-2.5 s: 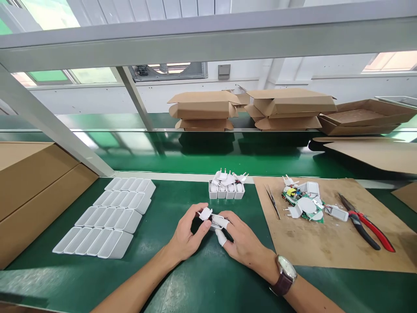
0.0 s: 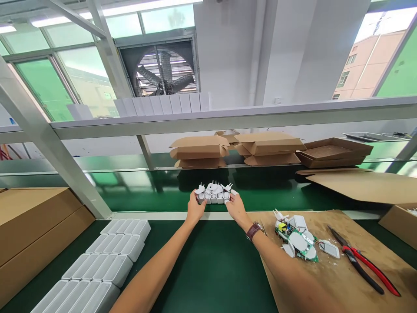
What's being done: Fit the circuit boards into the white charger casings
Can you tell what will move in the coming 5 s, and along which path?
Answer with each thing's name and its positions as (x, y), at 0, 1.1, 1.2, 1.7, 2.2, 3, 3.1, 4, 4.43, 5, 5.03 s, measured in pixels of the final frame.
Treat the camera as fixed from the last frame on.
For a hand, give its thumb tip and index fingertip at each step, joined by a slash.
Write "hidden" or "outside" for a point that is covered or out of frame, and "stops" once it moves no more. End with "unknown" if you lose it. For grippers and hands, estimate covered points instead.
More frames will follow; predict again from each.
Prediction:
white charger with loose plug cap: (201, 196) (153, 199) stops
row of white chargers: (216, 195) (164, 198) stops
white charger casing: (102, 299) (116, 306) (154, 284) (204, 255) (205, 255) (203, 258) (203, 258) (198, 245) (203, 259) stops
circuit board with white plug cap: (300, 230) (300, 230) (300, 230) (310, 235) (312, 220) (226, 249) (225, 254) (223, 249) (214, 258) (211, 260) (211, 260)
left hand: (207, 199)/(197, 188) (120, 302)/(117, 312) (152, 288)/(150, 295) (209, 264)/(200, 264) (207, 266)/(204, 267) (208, 271)/(206, 240) (208, 274)/(205, 238) (202, 261)/(198, 246) (207, 268)/(204, 238) stops
right hand: (224, 201)/(223, 191) (231, 227)/(229, 216) (230, 234)/(226, 222) (308, 249)/(295, 227) (316, 229)/(306, 214) (238, 260)/(227, 233) (238, 263)/(227, 234) (234, 259)/(226, 235) (230, 275)/(220, 250) (231, 278)/(218, 253) (232, 278)/(218, 253)

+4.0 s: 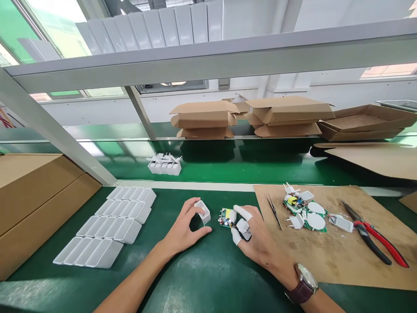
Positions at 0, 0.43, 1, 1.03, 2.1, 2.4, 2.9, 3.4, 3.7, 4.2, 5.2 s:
white charger casing: (203, 212) (208, 225) (208, 228) (208, 228) (209, 228) (213, 231) (218, 229) (222, 232) (220, 231) stops
circuit board with white plug cap: (229, 218) (220, 227) (217, 228) (217, 228) (219, 227) (220, 233) (214, 222) (214, 228) (214, 230) (213, 230) hidden
left hand: (206, 225)/(203, 213) (212, 232)/(209, 207) (212, 234)/(211, 210) (212, 234)/(211, 210) (214, 235)/(212, 210) (218, 238)/(218, 212) (217, 236)/(211, 204) (218, 239)/(206, 203) (216, 237)/(213, 214) (214, 234)/(214, 222) (223, 244)/(213, 211)
right hand: (238, 226)/(232, 205) (234, 240)/(226, 221) (235, 242)/(224, 223) (236, 242)/(223, 222) (235, 243)/(223, 222) (229, 242)/(221, 225) (228, 236)/(216, 230) (231, 238)/(220, 237) (229, 238)/(218, 234) (226, 238)/(217, 229) (225, 225)/(218, 225)

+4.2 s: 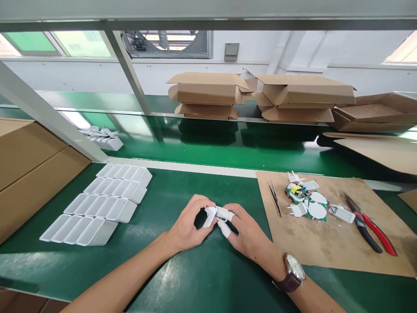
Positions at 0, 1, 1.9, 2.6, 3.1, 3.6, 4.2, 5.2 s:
white charger casing: (220, 215) (218, 217) (240, 183) (246, 185) stops
white charger casing: (122, 210) (122, 210) (122, 210) (124, 209) (205, 213) (210, 207) (204, 207) (203, 212)
circuit board with white plug cap: (317, 211) (317, 211) (317, 211) (317, 211) (317, 211) (313, 208) (258, 214) (233, 216)
left hand: (213, 218)/(214, 208) (222, 229)/(214, 197) (240, 192)/(235, 163) (134, 206)/(130, 200) (194, 212)/(197, 214) (209, 217)/(207, 212) (204, 211)/(207, 200) (200, 221)/(206, 196)
right hand: (224, 222)/(217, 214) (226, 211)/(217, 210) (206, 246)/(208, 240) (216, 246)/(213, 253) (219, 237)/(220, 236) (319, 219)/(307, 210) (259, 219)/(247, 196) (243, 224)/(232, 202)

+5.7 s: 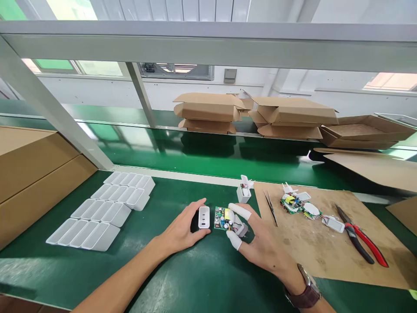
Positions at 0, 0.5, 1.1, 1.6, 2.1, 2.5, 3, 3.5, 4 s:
white charger casing: (204, 217) (206, 220) (206, 222) (206, 222) (211, 226) (217, 224) (219, 224) (215, 223) (215, 223)
circuit board with white plug cap: (224, 218) (218, 222) (215, 222) (214, 221) (213, 226) (210, 222) stops
left hand: (205, 228)/(205, 199) (206, 226)/(208, 201) (206, 227)/(210, 203) (207, 227)/(211, 203) (210, 235)/(212, 203) (210, 230)/(206, 198) (216, 246)/(206, 200) (208, 228)/(209, 220) (208, 228)/(209, 220)
right hand: (235, 229)/(229, 207) (229, 235)/(220, 219) (227, 235)/(220, 219) (227, 235)/(220, 216) (225, 235)/(220, 217) (225, 231)/(214, 225) (225, 231)/(214, 227) (222, 233)/(214, 225) (219, 232)/(212, 222)

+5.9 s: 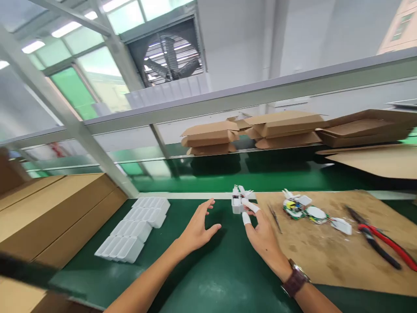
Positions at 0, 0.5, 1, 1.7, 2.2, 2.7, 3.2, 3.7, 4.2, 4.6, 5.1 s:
white charger casing: (141, 230) (156, 217) (214, 226) (212, 229) (206, 229) (209, 231) (208, 229) (209, 229) (211, 232) stops
circuit board with white plug cap: (317, 214) (317, 214) (311, 213) (271, 241) (233, 246) (237, 264) (232, 250) (226, 230) (220, 232) stops
left hand: (215, 222)/(211, 199) (163, 220)/(163, 223) (206, 226)/(211, 227) (215, 236)/(216, 231) (211, 235)/(212, 231) (212, 239)/(214, 225) (211, 242)/(212, 215) (214, 242)/(208, 211) (216, 241)/(212, 214) stops
right hand: (245, 215)/(241, 202) (233, 228)/(223, 217) (312, 220)/(301, 205) (272, 234)/(270, 240) (232, 246)/(224, 234) (245, 255)/(239, 252) (247, 258)/(232, 238) (241, 239)/(230, 220) (240, 247)/(225, 225) (240, 246)/(223, 226) (241, 246)/(225, 229)

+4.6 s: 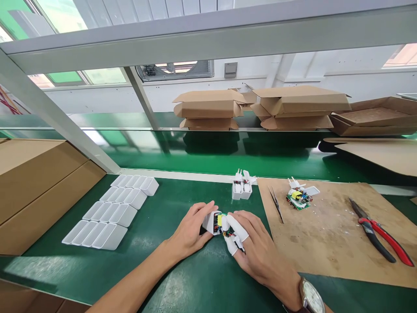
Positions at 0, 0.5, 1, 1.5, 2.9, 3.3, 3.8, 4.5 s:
white charger casing: (210, 223) (211, 222) (212, 222) (219, 228) (221, 226) (218, 224) (217, 223) (222, 225)
circuit board with white plug cap: (220, 223) (221, 222) (222, 222) (223, 229) (216, 222) (212, 222) (210, 220) hidden
left hand: (211, 227)/(213, 202) (212, 227)/(215, 202) (213, 227)/(216, 202) (219, 239)/(220, 205) (218, 234)/(211, 202) (206, 218)/(211, 214) (204, 215)/(209, 216) (218, 233)/(211, 207)
right hand: (239, 235)/(225, 217) (241, 236)/(226, 218) (240, 235)/(227, 220) (231, 242)/(227, 218) (228, 230)/(216, 226) (227, 232)/(217, 222) (223, 231)/(214, 221) (224, 220)/(215, 216)

